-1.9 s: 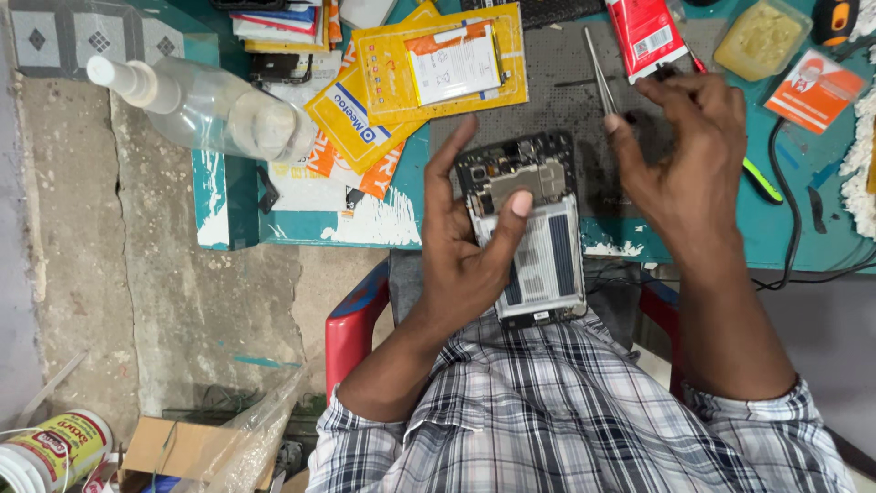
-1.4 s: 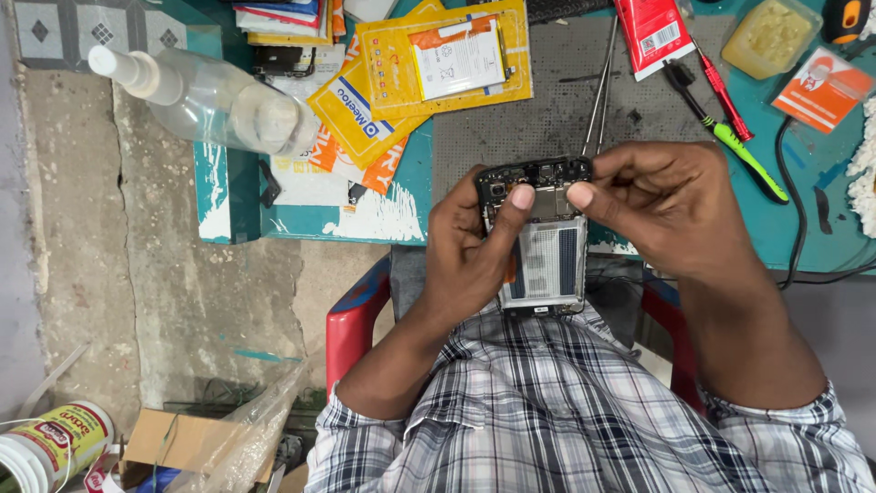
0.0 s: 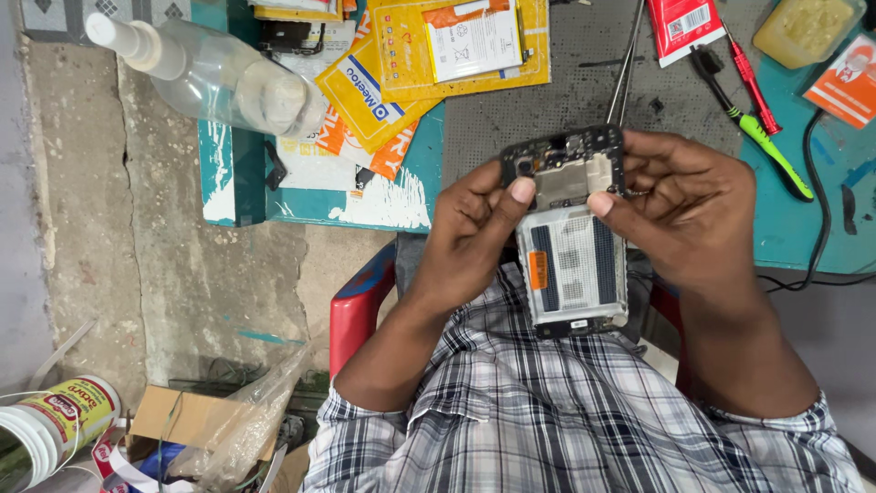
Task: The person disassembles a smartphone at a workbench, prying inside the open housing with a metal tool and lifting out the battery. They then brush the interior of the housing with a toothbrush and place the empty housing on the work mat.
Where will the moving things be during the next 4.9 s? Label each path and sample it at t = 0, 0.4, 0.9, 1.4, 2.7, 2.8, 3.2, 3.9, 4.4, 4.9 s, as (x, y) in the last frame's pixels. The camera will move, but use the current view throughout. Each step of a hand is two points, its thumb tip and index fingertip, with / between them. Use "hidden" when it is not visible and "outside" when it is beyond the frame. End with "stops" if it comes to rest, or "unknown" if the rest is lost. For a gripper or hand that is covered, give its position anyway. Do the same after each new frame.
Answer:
open smartphone housing: (569, 226) (572, 216) (572, 218) (570, 229) (575, 241) stops
left hand: (522, 185)/(549, 164) (517, 190)/(527, 147) (523, 193)/(526, 144) (566, 190)/(549, 166) (581, 218)/(581, 171) (575, 223)/(578, 178) (571, 232)/(564, 193) (581, 225)/(568, 188) (575, 229)/(568, 196) (578, 236)/(567, 202)
right hand: (600, 198)/(612, 135) (602, 194)/(624, 132) (605, 185)/(622, 118) (623, 202)/(635, 144) (597, 206)/(615, 199) (599, 214)/(617, 207) (602, 234)/(604, 212) (596, 220)/(620, 211) (592, 224)/(616, 209) (590, 230)/(616, 214)

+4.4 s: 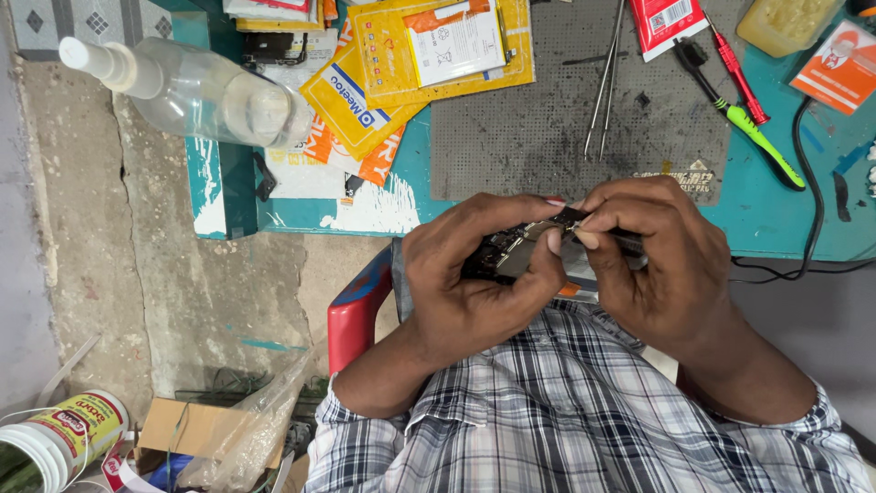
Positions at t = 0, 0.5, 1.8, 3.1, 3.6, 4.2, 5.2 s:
left hand: (554, 238)/(544, 203) (558, 244)/(543, 210) (548, 228)/(534, 194) (548, 236)/(531, 202) (549, 236)/(528, 206) (547, 237)/(530, 206) (533, 212)/(512, 181)
right hand: (575, 230)/(598, 213) (573, 236)/(599, 219) (578, 226)/(590, 208) (568, 234)/(592, 215) (565, 235)/(592, 216) (564, 232)/(592, 213) (567, 208)/(570, 184)

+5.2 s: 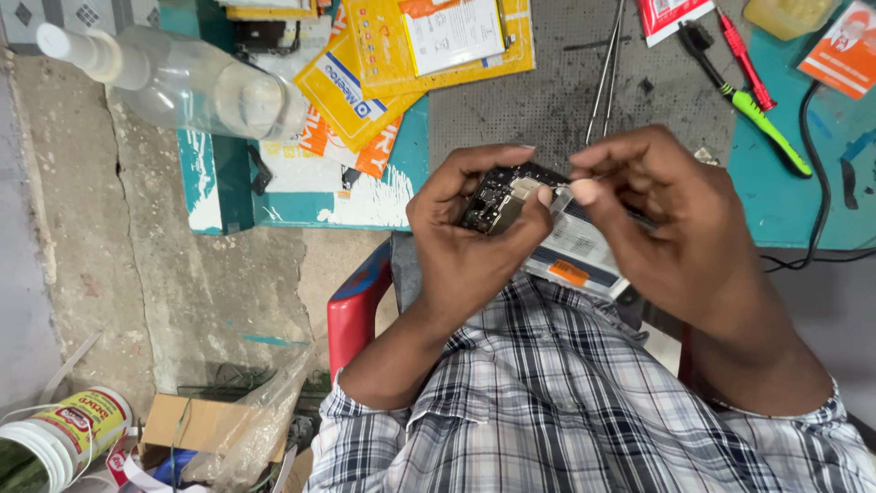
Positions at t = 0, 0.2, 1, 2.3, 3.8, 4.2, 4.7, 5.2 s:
open smartphone housing: (558, 236) (561, 234) (577, 260) (565, 243) (587, 250) (593, 245) (584, 202) (618, 244)
left hand: (541, 196)/(518, 163) (541, 191)/(518, 158) (562, 215)/(545, 173) (543, 193)/(523, 141) (550, 208)/(542, 149) (532, 187)/(547, 160) (523, 165)/(531, 129) (540, 179)/(547, 155)
right hand: (578, 190)/(580, 165) (612, 199)/(595, 167) (603, 218)/(593, 207) (679, 288)/(643, 226) (603, 209)/(599, 184) (614, 203)/(614, 176) (545, 274)/(547, 161) (639, 276)/(557, 179)

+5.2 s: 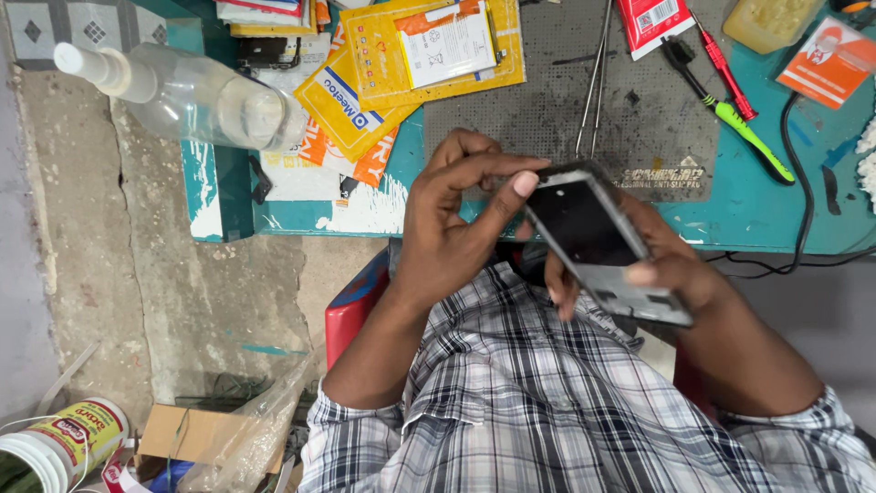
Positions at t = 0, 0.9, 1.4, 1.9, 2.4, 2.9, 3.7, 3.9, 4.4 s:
open smartphone housing: (602, 244) (588, 222) (543, 207) (543, 210) (547, 218) (558, 238) (563, 239) (557, 233) (554, 240)
green and black toothbrush: (727, 114) (727, 114) (727, 114) (705, 84) (743, 111) (680, 141) (712, 99) (784, 92) (743, 111)
left hand: (528, 183)/(534, 160) (541, 176)/(539, 146) (499, 148)/(505, 132) (522, 164)/(515, 142) (538, 177)/(530, 151) (564, 194)/(553, 168) (570, 190)/(561, 164) (562, 187)/(553, 164) (559, 191)/(547, 167)
right hand: (621, 273)/(545, 183) (649, 206)/(540, 196) (593, 174)/(583, 204) (708, 110)/(699, 91) (730, 100)/(722, 105) (564, 185)/(600, 172) (572, 184)/(613, 168) (599, 164)/(642, 151) (584, 181)/(626, 172)

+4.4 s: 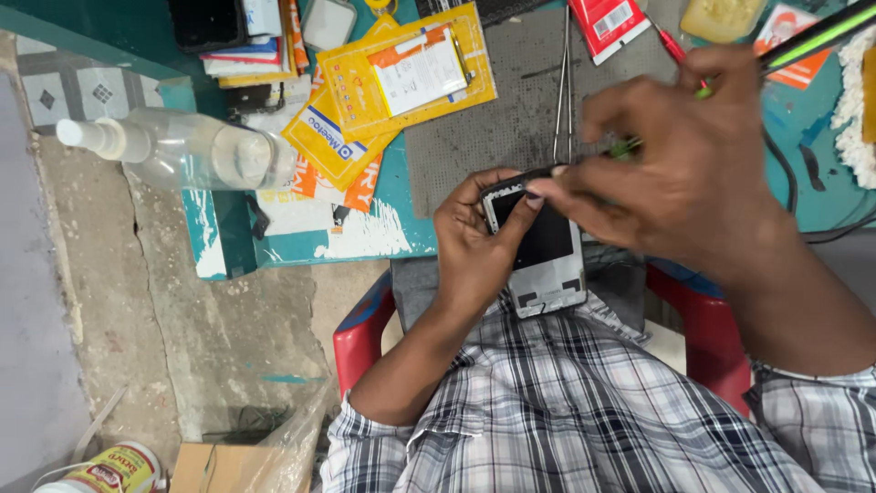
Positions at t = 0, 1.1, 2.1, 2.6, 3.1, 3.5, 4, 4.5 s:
open smartphone housing: (537, 244) (485, 168) (491, 161) (468, 154) (467, 166) (515, 180) (561, 174) (550, 190)
green and black toothbrush: (691, 103) (709, 167) (601, 167) (629, 202) (695, 112) (696, 122) stops
left hand: (535, 196)/(522, 174) (433, 132)/(418, 111) (428, 141)/(420, 120) (379, 131)/(374, 108) (370, 142)/(375, 116) (418, 158)/(409, 122) (428, 187)/(444, 165) (430, 184)/(443, 180)
right hand: (552, 184)/(591, 172) (608, 188)/(636, 179) (465, 217)/(491, 205) (526, 235)/(540, 225) (648, 112)/(651, 91) (543, 213)/(559, 178) (571, 209)/(571, 213) (560, 229)/(558, 232)

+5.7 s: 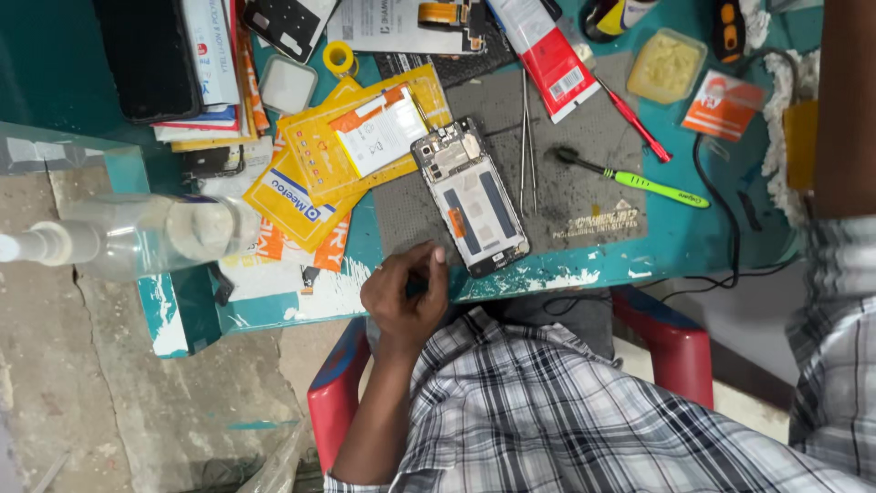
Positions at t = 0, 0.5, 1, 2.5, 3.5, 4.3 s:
open smartphone housing: (471, 196) (471, 196) (471, 196) (492, 191) (518, 230) (529, 252)
left hand: (437, 248)/(429, 246) (431, 201)/(418, 196) (429, 217)/(416, 211) (449, 233)/(417, 193) (459, 255)/(465, 231) (475, 276)/(471, 243)

